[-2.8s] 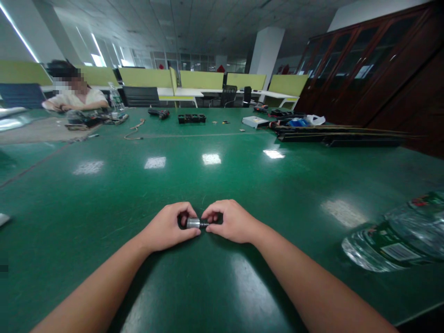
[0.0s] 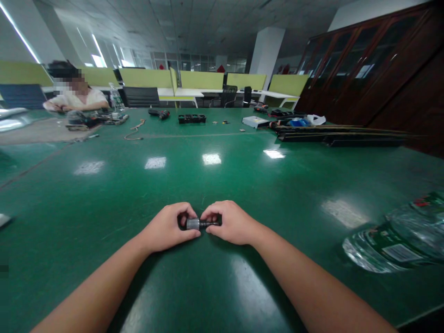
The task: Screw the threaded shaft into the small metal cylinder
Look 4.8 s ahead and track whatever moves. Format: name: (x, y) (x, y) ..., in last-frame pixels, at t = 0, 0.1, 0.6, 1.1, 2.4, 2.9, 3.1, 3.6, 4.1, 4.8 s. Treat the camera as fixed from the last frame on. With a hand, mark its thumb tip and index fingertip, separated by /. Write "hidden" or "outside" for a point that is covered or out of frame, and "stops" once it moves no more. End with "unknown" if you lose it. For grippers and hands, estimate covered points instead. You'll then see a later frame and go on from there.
black threaded shaft piece: (210, 223) (211, 222) (211, 223) (211, 224) (212, 224) (212, 224) (212, 224) (216, 222) (227, 215) (209, 221)
right hand: (211, 229)/(202, 223) (210, 228)/(202, 223) (207, 229)/(202, 225) (208, 230)/(202, 225) (209, 231)/(206, 227) (207, 231)/(205, 227) (208, 231)/(205, 226) (211, 230)/(208, 226) (224, 220)/(218, 218) (204, 223)/(202, 221)

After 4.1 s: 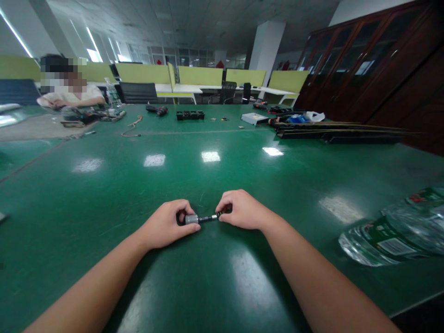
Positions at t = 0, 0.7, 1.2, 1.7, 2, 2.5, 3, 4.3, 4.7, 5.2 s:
black threaded shaft piece: (225, 211) (207, 217) (209, 219) (210, 220) (210, 219) (223, 210) (224, 210) (209, 219) stops
right hand: (222, 216)/(216, 214) (202, 220)/(200, 218) (205, 226)/(200, 221) (206, 227)/(202, 222) (206, 226)/(202, 221) (219, 215)/(216, 213) (220, 216)/(216, 213) (204, 225)/(200, 220) stops

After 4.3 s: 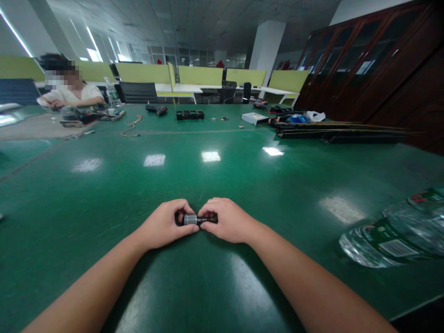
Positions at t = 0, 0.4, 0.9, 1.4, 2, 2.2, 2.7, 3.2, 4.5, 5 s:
black threaded shaft piece: (207, 219) (207, 219) (207, 221) (207, 220) (207, 220) (207, 220) (207, 220) (207, 221) (211, 220) (224, 211)
right hand: (203, 226)/(199, 221) (203, 225)/(198, 222) (203, 227)/(198, 223) (203, 227)/(199, 222) (203, 227)/(199, 223) (203, 226)/(199, 222) (204, 226)/(200, 222) (204, 226)/(199, 222) (208, 227)/(206, 222) (221, 216)/(219, 213)

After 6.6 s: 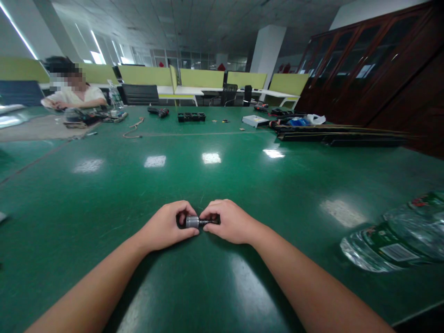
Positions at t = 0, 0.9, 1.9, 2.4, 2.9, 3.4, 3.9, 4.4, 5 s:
black threaded shaft piece: (210, 221) (215, 220) (227, 212) (211, 220) stops
right hand: (206, 227)/(200, 222) (211, 227)/(208, 223) (223, 219)/(220, 215) (209, 226)/(201, 219) stops

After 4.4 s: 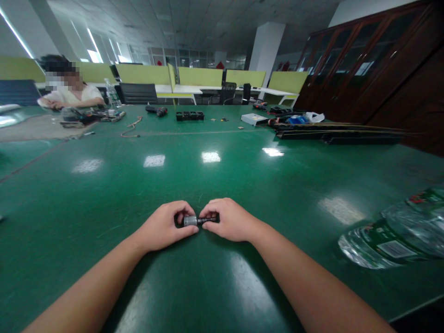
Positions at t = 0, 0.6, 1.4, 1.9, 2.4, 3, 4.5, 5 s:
black threaded shaft piece: (209, 219) (209, 220) (208, 220) (208, 220) (210, 219) (220, 214) (207, 219) (208, 220)
right hand: (205, 226)/(200, 221) (205, 226)/(200, 221) (205, 227)/(200, 221) (204, 227)/(200, 222) (207, 226)/(203, 222) (218, 220)/(213, 219) (201, 226)/(197, 222) (205, 226)/(201, 223)

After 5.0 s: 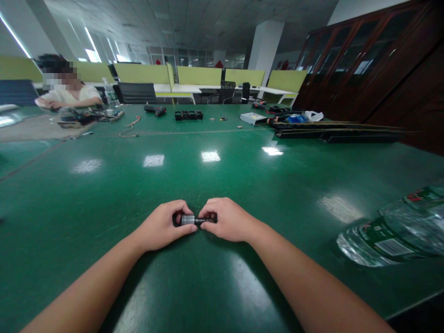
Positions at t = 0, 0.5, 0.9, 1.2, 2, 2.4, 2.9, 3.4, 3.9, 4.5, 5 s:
black threaded shaft piece: (207, 219) (213, 218) (215, 218) (221, 213) (205, 217) (206, 220) (207, 220) (208, 219) (210, 219) (215, 217) (223, 213)
right hand: (203, 226)/(199, 222) (209, 225)/(205, 221) (211, 224)/(207, 221) (219, 218)/(214, 216) (199, 221)/(198, 221) (202, 226)/(198, 222) (203, 225)/(199, 223) (204, 224)/(200, 223) (206, 224)/(203, 222) (211, 223)/(207, 221) (220, 218)/(215, 216)

